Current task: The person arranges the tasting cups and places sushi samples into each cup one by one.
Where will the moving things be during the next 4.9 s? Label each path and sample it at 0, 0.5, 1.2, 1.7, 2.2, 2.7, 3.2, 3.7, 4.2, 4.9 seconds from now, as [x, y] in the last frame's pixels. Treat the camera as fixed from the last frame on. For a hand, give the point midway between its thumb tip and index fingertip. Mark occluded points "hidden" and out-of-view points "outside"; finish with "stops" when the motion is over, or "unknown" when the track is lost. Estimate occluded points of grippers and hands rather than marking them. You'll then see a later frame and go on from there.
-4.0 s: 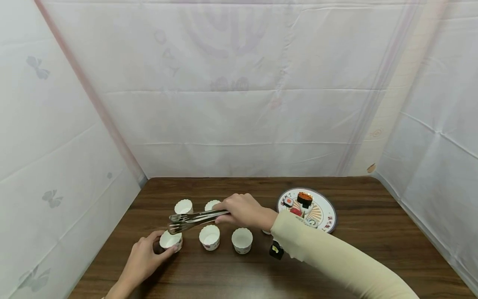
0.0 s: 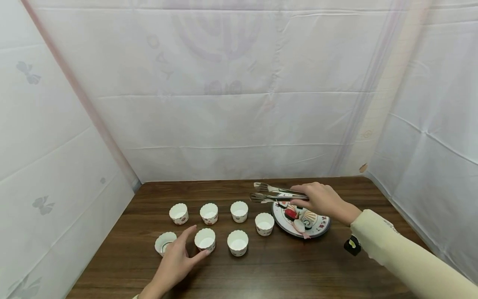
metal serving tongs: [279, 194] [295, 196] [301, 199] [303, 200] [303, 201] [302, 201] [302, 201] [303, 199] [303, 192] [288, 195]
sushi roll with orange center: hidden hidden [283, 203] [283, 203] [283, 202] [284, 202] [284, 202] [285, 199] [284, 193] [267, 196]
right hand: [286, 197] [299, 198] [306, 202] [309, 204] [309, 204] [309, 205] [309, 204] [310, 202] [310, 195] [295, 197]

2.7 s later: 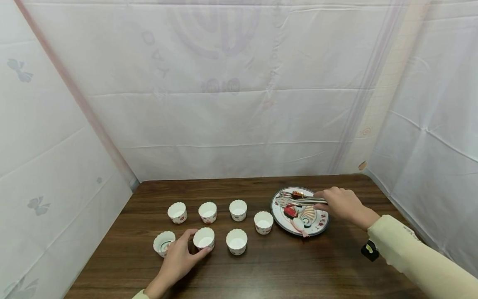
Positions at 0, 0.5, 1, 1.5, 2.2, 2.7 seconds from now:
metal serving tongs: [302, 199] [302, 199] [303, 197] [303, 190] [288, 193] [272, 199]
sushi roll with orange center: [283, 200] [283, 200] [284, 197] [283, 191] [266, 194] [250, 200]
right hand: [308, 203] [308, 202] [310, 200] [309, 193] [294, 195] [279, 199]

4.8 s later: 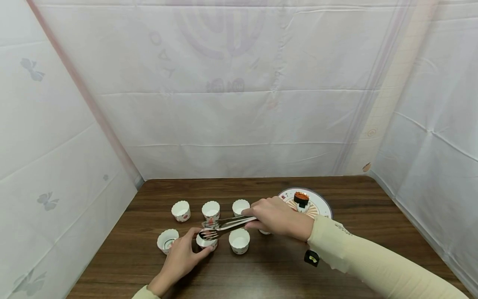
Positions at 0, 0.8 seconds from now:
sushi roll with orange center: [210, 230] [210, 241]

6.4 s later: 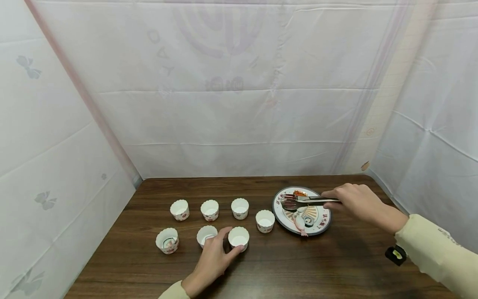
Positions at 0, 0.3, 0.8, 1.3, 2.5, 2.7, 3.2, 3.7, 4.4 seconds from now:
metal serving tongs: [311, 201] [302, 201] [286, 205] [275, 211] [260, 220] [259, 220] [258, 221] [259, 219] [264, 212]
red-topped nigiri sushi: [290, 203] [282, 203] [265, 208] [252, 214] [238, 224] [238, 224] [238, 226] [239, 238] [239, 238]
right hand: [317, 202] [311, 202] [297, 208] [285, 215] [271, 224] [271, 224] [270, 224] [266, 221] [273, 214]

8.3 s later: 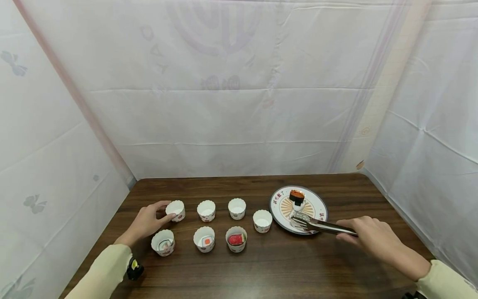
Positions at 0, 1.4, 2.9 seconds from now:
metal serving tongs: [323, 226] [323, 221] [272, 191]
pale pink shrimp nigiri sushi: [300, 222] [300, 219] [253, 192]
right hand: [330, 234] [332, 227] [280, 193]

